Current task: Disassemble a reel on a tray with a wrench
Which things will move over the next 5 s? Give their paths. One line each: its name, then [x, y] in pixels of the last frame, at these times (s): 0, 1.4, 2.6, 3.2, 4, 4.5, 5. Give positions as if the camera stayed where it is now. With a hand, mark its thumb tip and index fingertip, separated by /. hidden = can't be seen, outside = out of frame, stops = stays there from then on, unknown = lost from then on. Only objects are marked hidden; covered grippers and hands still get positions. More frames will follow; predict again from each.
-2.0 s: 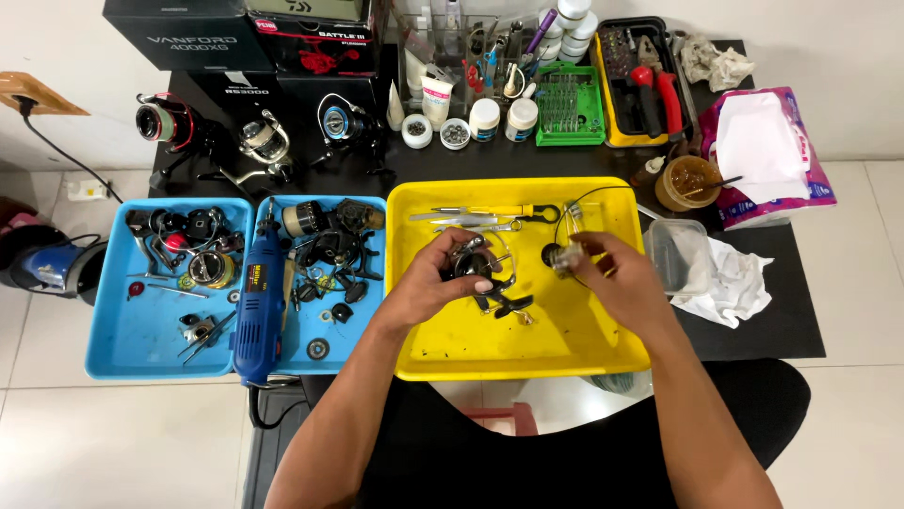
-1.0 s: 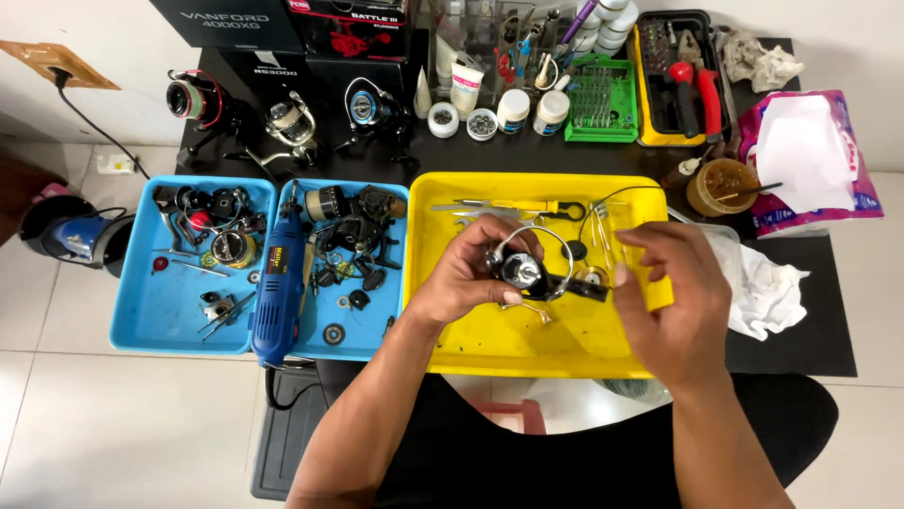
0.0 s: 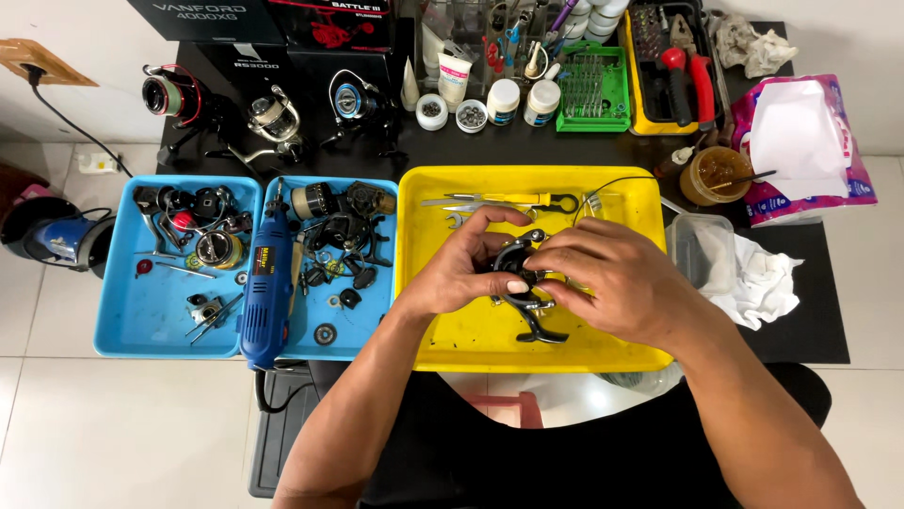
black spinning reel body: [517, 269] [503, 269] [495, 266] [490, 266] stops
left hand: [522, 290]/[526, 221] [509, 260]/[514, 221] [503, 250]/[509, 212] [501, 260]/[503, 209] [501, 260]/[501, 211] [502, 263]/[500, 218] [507, 261]/[505, 217]
right hand: [546, 284]/[533, 265] [537, 278]/[534, 259] [529, 271]/[519, 252] [531, 276]/[527, 260] [531, 270]/[534, 260] [530, 276]/[537, 266] [530, 272]/[532, 268]

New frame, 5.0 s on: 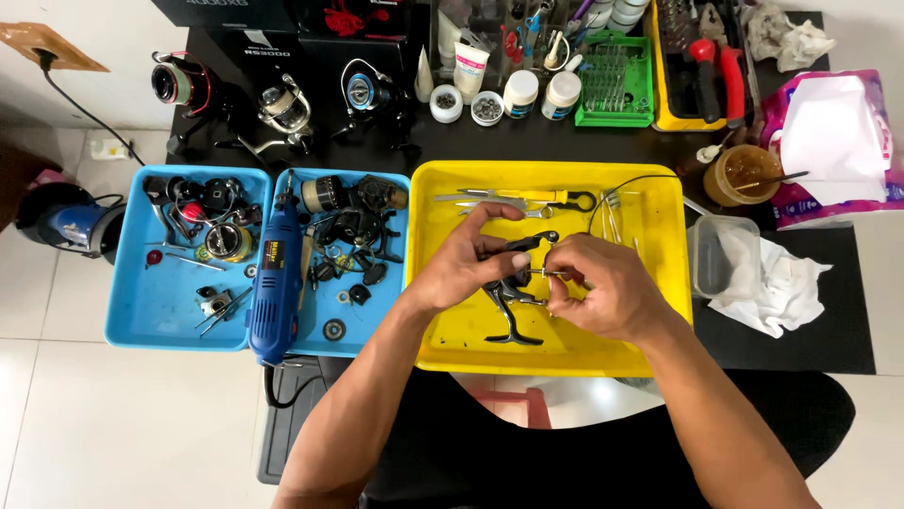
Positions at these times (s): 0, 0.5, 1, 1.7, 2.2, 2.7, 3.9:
black spinning reel body: [501, 269] [502, 266] [503, 262] [503, 261] [500, 259] [496, 258] [481, 257]
left hand: [522, 262]/[521, 217] [522, 269]/[515, 212] [517, 261]/[508, 208] [523, 264]/[509, 206] [522, 260]/[507, 205] [519, 258]/[501, 196] [505, 253]/[488, 205]
right hand: [547, 275]/[549, 271] [544, 279]/[548, 270] [550, 274]/[552, 261] [556, 280]/[556, 261] [558, 277]/[554, 259] [556, 273]/[551, 256] [544, 268]/[539, 253]

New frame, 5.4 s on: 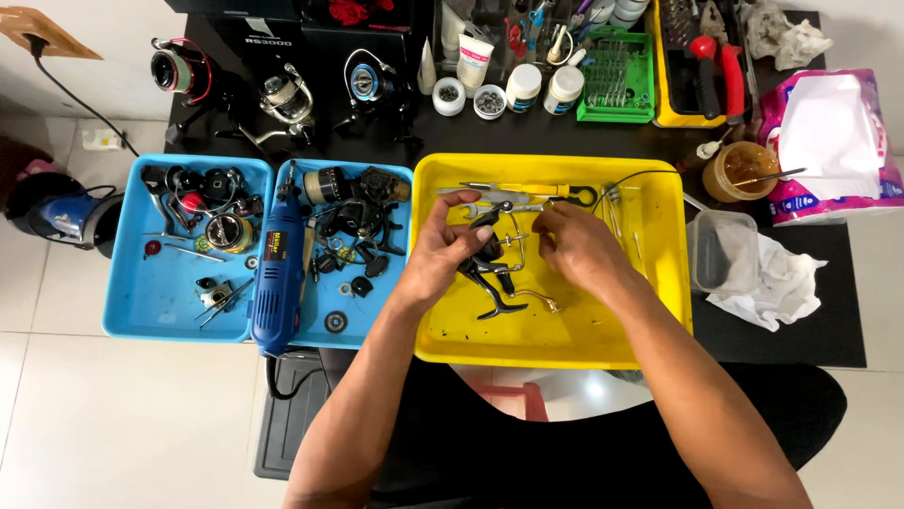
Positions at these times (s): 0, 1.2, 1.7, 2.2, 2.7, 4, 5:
left hand: [487, 234]/[476, 197] [489, 229]/[478, 185] [490, 231]/[478, 185] [499, 241]/[483, 184] [509, 241]/[494, 177] [484, 245]/[492, 211] [474, 239]/[503, 206]
right hand: [542, 237]/[536, 228] [543, 239]/[541, 227] [549, 244]/[544, 226] [546, 248]/[544, 225] [536, 255]/[534, 233] [557, 233]/[554, 211] [572, 236]/[573, 234]

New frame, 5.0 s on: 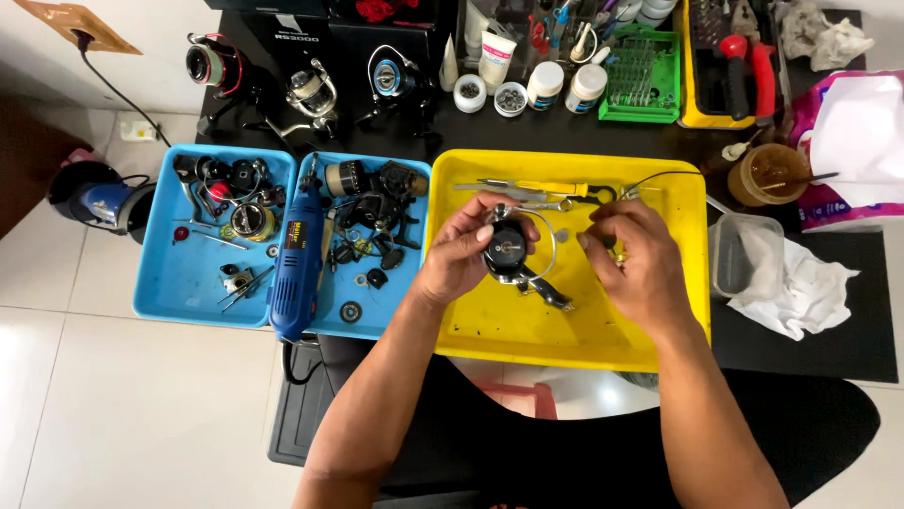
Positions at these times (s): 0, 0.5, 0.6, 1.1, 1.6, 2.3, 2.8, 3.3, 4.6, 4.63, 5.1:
black spinning reel body: [506, 247] [486, 257] [487, 256] [477, 227] [443, 230] [470, 232] [445, 231] [443, 229] [502, 223] [503, 224] [508, 233]
yellow-handled screwdriver: [544, 187] [544, 187] [544, 187] [544, 187] [544, 187] [544, 187] [544, 187] [529, 187] [600, 226] [603, 227] [614, 277]
left hand: [488, 234]/[519, 203] [491, 215]/[507, 210] [490, 212]/[508, 208] [439, 177]/[487, 195] [384, 187]/[463, 179] [412, 177]/[483, 186] [384, 188]/[466, 181] [379, 189]/[460, 180] [459, 202]/[523, 196] [464, 211]/[523, 197] [532, 269]/[530, 202]
right hand: [587, 235]/[588, 232] [578, 246]/[572, 239] [565, 254]/[568, 252] [559, 258]/[549, 239] [564, 207]/[568, 195] [616, 194]/[614, 187] [599, 202]/[597, 195] [537, 194]/[538, 183] [616, 249]/[614, 228] [619, 252]/[618, 229] [637, 301]/[631, 269]

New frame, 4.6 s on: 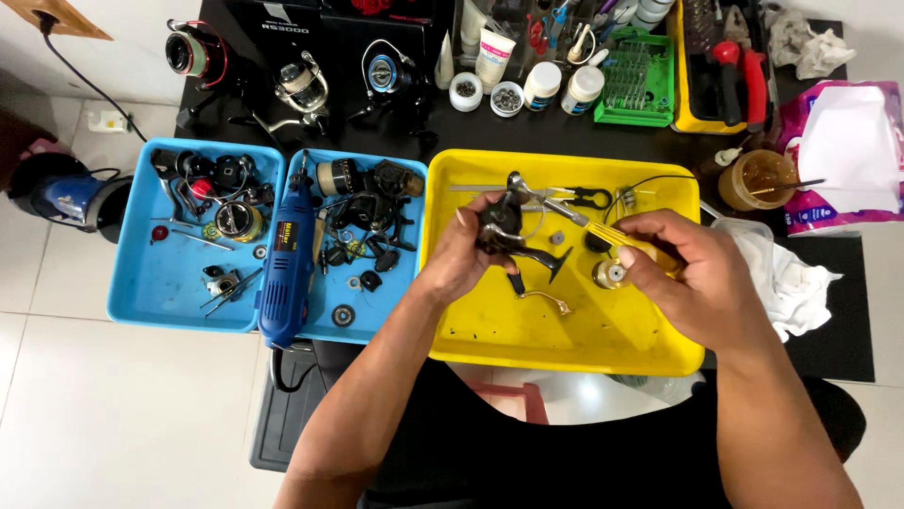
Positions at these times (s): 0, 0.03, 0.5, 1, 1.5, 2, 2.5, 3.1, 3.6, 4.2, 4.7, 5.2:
black spinning reel body: [501, 226] [503, 227] [512, 238] [508, 243] [512, 245] [508, 245] [506, 245] [503, 247] [498, 245] [494, 243] [492, 241] [475, 224]
yellow-handled screwdriver: [605, 232] [608, 233] [621, 285] [608, 279] [601, 280] [590, 276] [590, 276] [586, 274] [579, 273] [574, 267] [578, 266] [623, 243]
left hand: [459, 205]/[522, 199] [465, 214]/[522, 201] [536, 275]/[533, 206] [539, 277]/[525, 216] [539, 283]/[534, 219] [532, 280]/[528, 217] [532, 282]/[528, 218] [527, 283]/[523, 220] [522, 282]/[515, 219] [521, 273]/[513, 218] [518, 271]/[509, 214] [504, 248]/[490, 198]
right hand: [619, 255]/[616, 234] [622, 258]/[619, 234] [641, 308]/[635, 275] [625, 304]/[616, 270] [624, 306]/[609, 275] [634, 292]/[589, 271] [598, 293]/[601, 271] [592, 282]/[614, 286] [597, 284]/[607, 277] [578, 273]/[597, 267] [580, 277]/[597, 262] [614, 261]/[635, 244]

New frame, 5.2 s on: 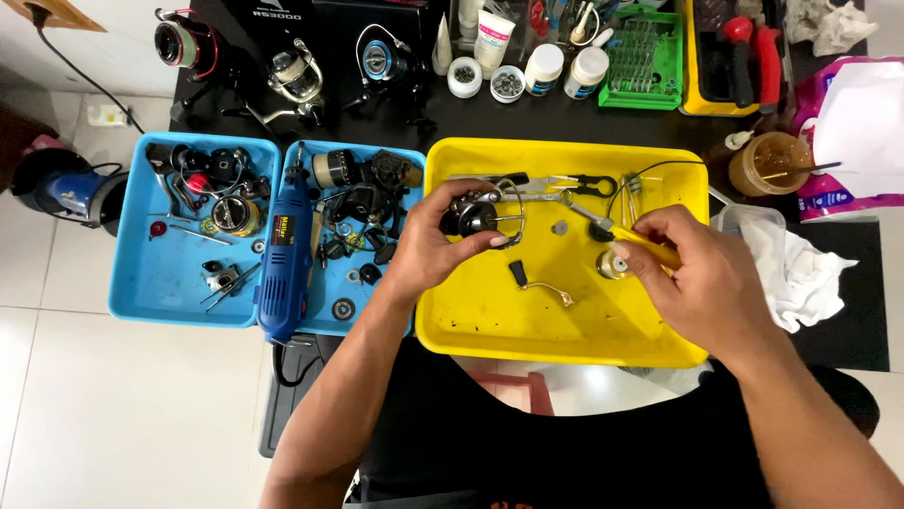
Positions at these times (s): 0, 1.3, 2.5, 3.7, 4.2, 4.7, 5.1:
black spinning reel body: [473, 216] [457, 220] [442, 231] [466, 233] [505, 228] [516, 242] [519, 252]
yellow-handled screwdriver: [626, 235] hidden [540, 262] [540, 262] [540, 262] hidden hidden
silver combination wrench: [530, 197] [530, 197] [530, 197] [567, 197] [665, 219] [588, 296] [567, 306]
left hand: [503, 241]/[489, 189] [419, 190]/[476, 190] [374, 207]/[468, 205] [440, 240]/[484, 212] [528, 262]/[504, 205] [536, 247]/[518, 217] [540, 258]/[531, 232]
right hand: [617, 253]/[638, 235] [522, 244]/[533, 235] [537, 197]/[539, 189] [591, 217]/[573, 200] [645, 235]/[633, 227] [575, 279]/[551, 304] [539, 275]/[544, 305]

